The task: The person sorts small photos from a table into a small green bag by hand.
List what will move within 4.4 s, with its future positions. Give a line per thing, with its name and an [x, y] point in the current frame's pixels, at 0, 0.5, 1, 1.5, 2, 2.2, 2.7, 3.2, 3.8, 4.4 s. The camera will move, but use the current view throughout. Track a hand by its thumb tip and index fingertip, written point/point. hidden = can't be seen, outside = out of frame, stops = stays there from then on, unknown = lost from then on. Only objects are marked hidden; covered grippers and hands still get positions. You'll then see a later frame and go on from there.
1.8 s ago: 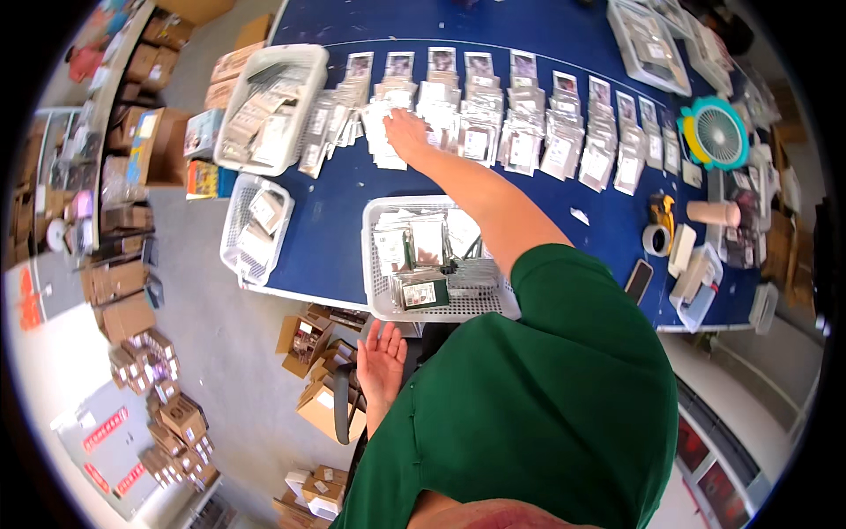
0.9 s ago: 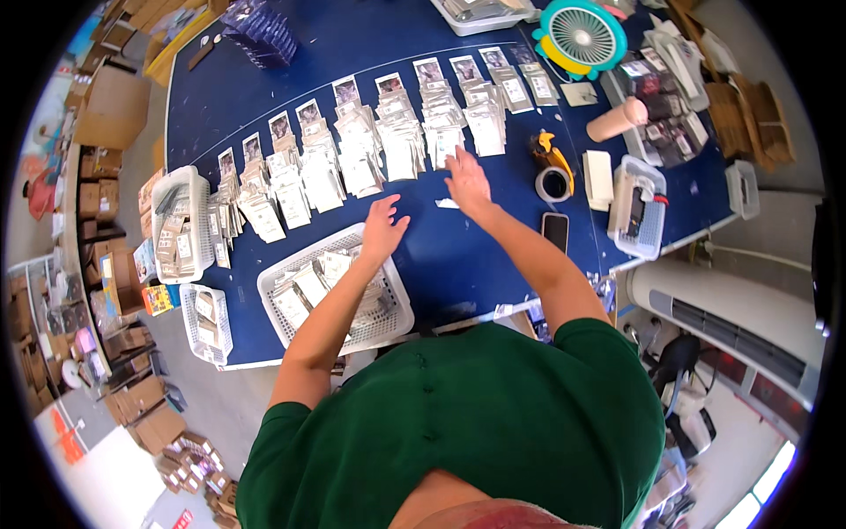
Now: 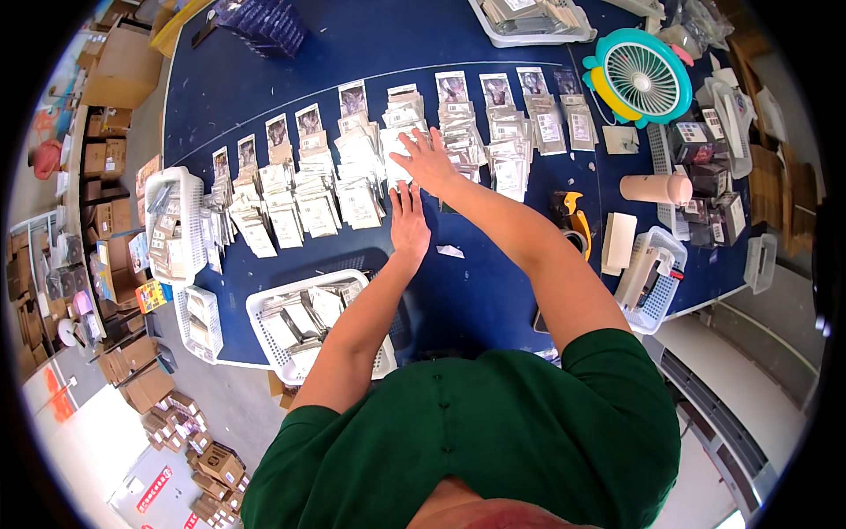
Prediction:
left hand: [415, 218]/[413, 186] [425, 200]/[421, 167] [432, 189]/[429, 161] [470, 202]/[471, 171] [477, 192]/[478, 162] [478, 191]/[477, 160] [446, 195]/[424, 167] [463, 229]/[468, 213] [462, 208]/[468, 194] [454, 239]/[459, 217]
right hand: [413, 172]/[391, 152] [417, 85]/[415, 84] [408, 79]/[410, 75] [444, 76]/[451, 71] [448, 73]/[448, 67] [448, 68]/[449, 63] [415, 91]/[404, 80] [464, 202]/[454, 181] [489, 191]/[506, 161] [492, 168]/[527, 140]

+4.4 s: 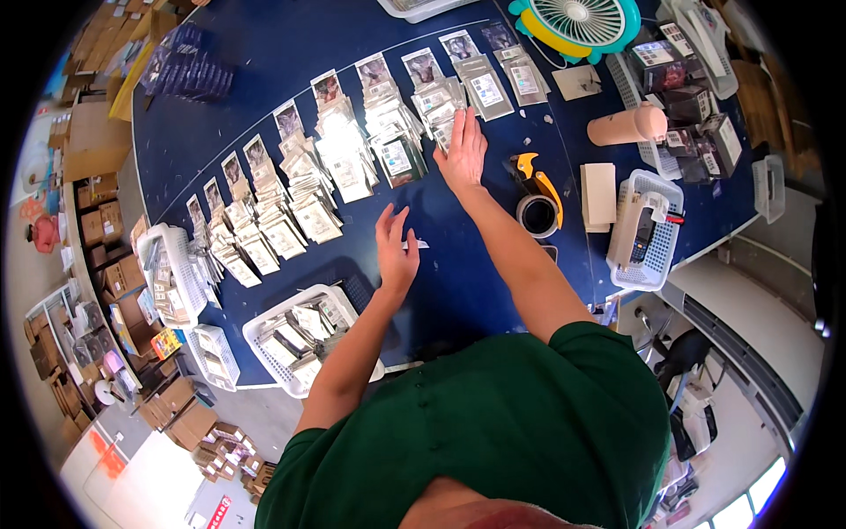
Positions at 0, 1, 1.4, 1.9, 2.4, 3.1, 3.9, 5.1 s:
stack of green packets: hidden [313, 370] [313, 370] [313, 370] [317, 364] [291, 466] [287, 481] [292, 485]
green packet with white label: hidden hidden hidden hidden hidden [297, 455] [298, 479] [302, 485]
left hand: [411, 233]/[408, 209] [290, 381]/[279, 371] [299, 377]/[291, 367] [300, 376]/[294, 366] [313, 367]/[305, 358] [272, 454]/[290, 427] [277, 483]/[295, 445] [295, 493]/[292, 446]
right hand: [440, 148]/[464, 110] [342, 334]/[342, 309] [356, 342]/[347, 330] [358, 341]/[353, 339] [365, 344]/[365, 332] [287, 451]/[273, 437] [298, 474]/[296, 473] [298, 485]/[299, 483]

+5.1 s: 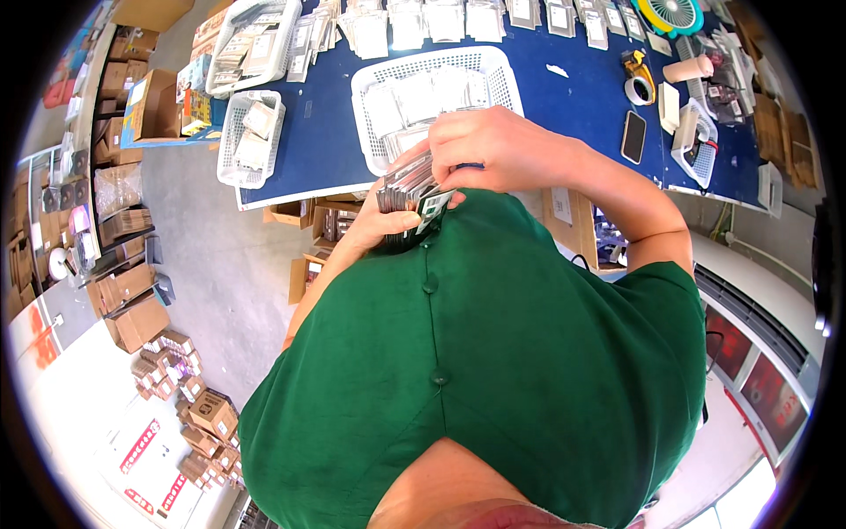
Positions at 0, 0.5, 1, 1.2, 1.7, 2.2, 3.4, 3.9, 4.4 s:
stack of green packets: [406, 212] [409, 191] [453, 148] [457, 141] [387, 137] [341, 170] [421, 143] [398, 150] [443, 117]
green packet with white label: [432, 209] [428, 179] [470, 135] [472, 130] [388, 63] [375, 27] hidden hidden hidden
green packet with white label: hidden hidden hidden hidden [392, 137] [348, 171] [442, 135] [412, 142] [508, 36]
left hand: [418, 218]/[435, 146] [399, 177]/[452, 164] [442, 137]/[483, 128] [444, 130]/[485, 128] [362, 124]/[400, 119] [327, 172]/[350, 155] [427, 132]/[444, 118] [384, 141]/[421, 131] [439, 108]/[457, 98]
right hand: [449, 184]/[455, 177] [449, 86]/[448, 84] [485, 39]/[476, 38] [485, 69]/[474, 65] [398, 46]/[401, 42] [373, 37]/[374, 30] [452, 81]/[454, 75] [419, 117]/[414, 110] [517, 28]/[513, 20]

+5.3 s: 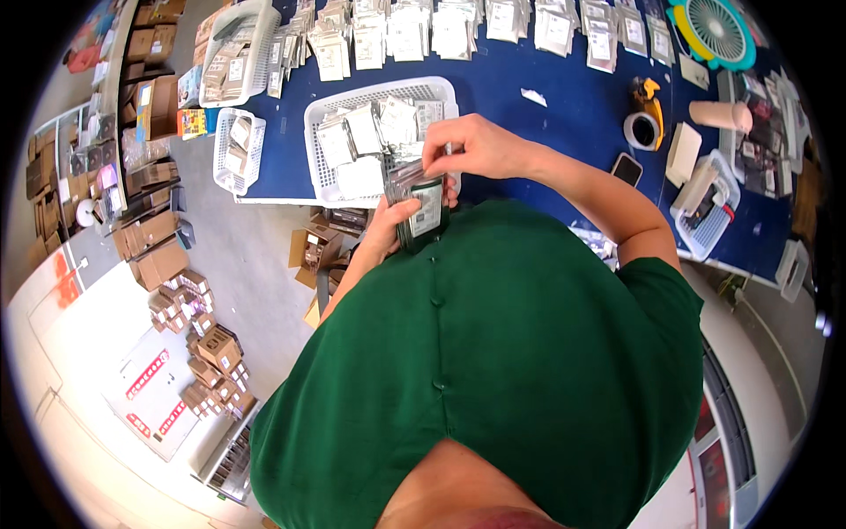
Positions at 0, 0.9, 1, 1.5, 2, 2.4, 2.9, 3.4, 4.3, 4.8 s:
stack of green packets: [412, 209] [387, 231] [394, 222] [420, 204] [411, 198] [412, 199] [390, 199] [394, 218] [420, 200] [408, 188]
green packet with white label: [424, 210] [394, 232] [402, 221] [433, 205] [422, 192] [422, 164] [460, 26] hidden hidden hidden
green packet with white label: hidden hidden hidden hidden hidden hidden [396, 200] [406, 221] [429, 199] [404, 54]
left hand: [417, 203]/[437, 170] [376, 227]/[423, 199] [383, 216]/[425, 188] [420, 200]/[448, 178] [403, 194]/[440, 173] [397, 174]/[435, 163] [377, 195]/[399, 166] [389, 217]/[423, 182] [410, 187]/[442, 175] [394, 177]/[420, 157]
right hand: [435, 170]/[431, 167] [414, 176]/[411, 170] [423, 195]/[420, 186] [452, 176]/[450, 176] [437, 163]/[438, 160] [438, 148]/[438, 136] [457, 27]/[457, 17] [417, 193]/[418, 186] [444, 187]/[448, 173] [417, 45]/[423, 36]

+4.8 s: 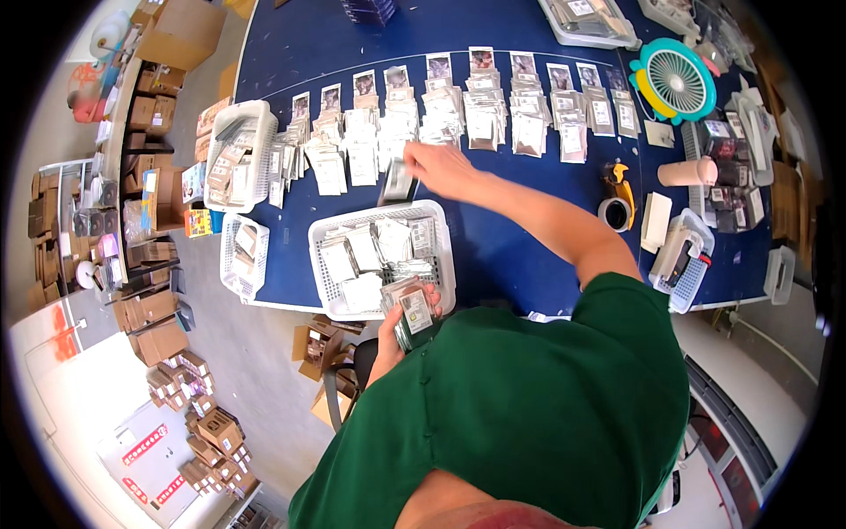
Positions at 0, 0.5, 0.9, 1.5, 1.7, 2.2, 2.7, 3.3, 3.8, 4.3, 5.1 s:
stack of green packets: [411, 312] [390, 333] [393, 343] [410, 340] [423, 332] [433, 310] [420, 309] [378, 339] [378, 357] [400, 355] [432, 308]
green packet with white label: [398, 183] [392, 156] hidden hidden hidden hidden hidden hidden hidden hidden hidden
green packet with white label: [415, 312] [395, 335] [404, 347] [420, 344] [435, 333] [445, 311] [398, 170] [361, 167] hidden hidden hidden
green packet with white label: hidden hidden hidden hidden hidden hidden [424, 306] [384, 341] [388, 358] [412, 357] [445, 312]
left hand: [399, 305]/[418, 281] [373, 332]/[399, 305] [387, 339]/[416, 313] [403, 338]/[442, 314] [416, 326]/[454, 303] [417, 293]/[435, 286] [403, 299]/[429, 277] [367, 344]/[388, 313] [373, 359]/[402, 329] [399, 358]/[434, 324] [414, 290]/[437, 281]
right hand: [409, 173]/[413, 163] [383, 171]/[384, 155] [406, 326]/[407, 320] [428, 283]/[431, 272] [445, 266]/[445, 258] [459, 301]/[459, 288] [403, 158]/[407, 145] [353, 166]/[354, 150] [394, 340]/[394, 332] [419, 299]/[425, 290] [456, 304]/[460, 295]

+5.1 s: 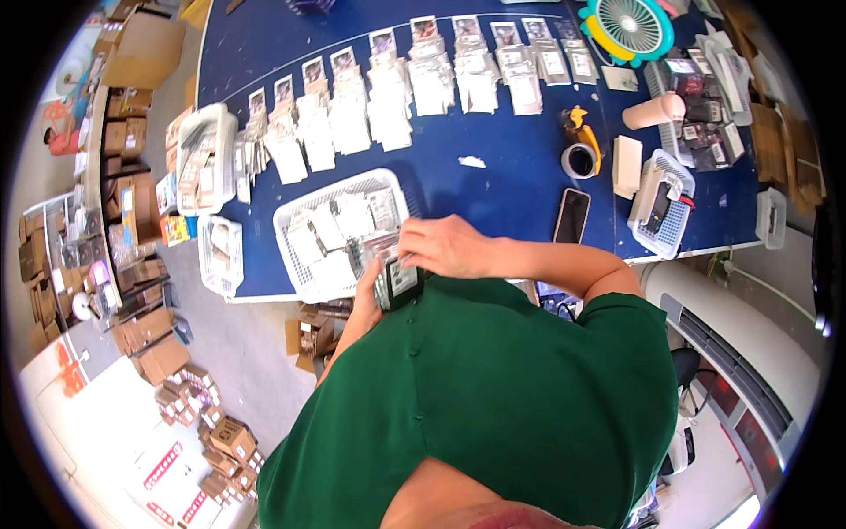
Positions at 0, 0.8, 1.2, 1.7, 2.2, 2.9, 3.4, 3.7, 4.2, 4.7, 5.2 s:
stack of green packets: [394, 275] [383, 276] [372, 308] [362, 331] [388, 308] [356, 291] [266, 332] [250, 331] [245, 338] [239, 344] [246, 338]
green packet with white label: [403, 275] [486, 93] hidden hidden hidden hidden hidden hidden hidden hidden hidden
green packet with white label: hidden [387, 273] [383, 309] [367, 316] [396, 290] [318, 177] [254, 139] hidden hidden hidden hidden
green packet with white label: hidden hidden hidden hidden hidden [360, 290] [269, 331] [252, 331] [246, 338] stops
left hand: [372, 259]/[396, 248] [363, 264]/[391, 241] [368, 307]/[393, 275] [357, 332]/[384, 296] [382, 308]/[414, 273] [337, 280]/[374, 264] [250, 332]/[276, 307] [237, 331]/[252, 299] [233, 337]/[256, 310] [226, 346]/[252, 317] [230, 337]/[262, 313]
right hand: [408, 263]/[410, 254] [487, 96]/[493, 83] [388, 287]/[386, 280] [371, 272]/[372, 263] [408, 230]/[408, 225] [328, 162]/[336, 152] [251, 143]/[252, 129] [228, 265]/[232, 261] [241, 326]/[240, 321] [239, 329]/[237, 328] [221, 301]/[223, 296]

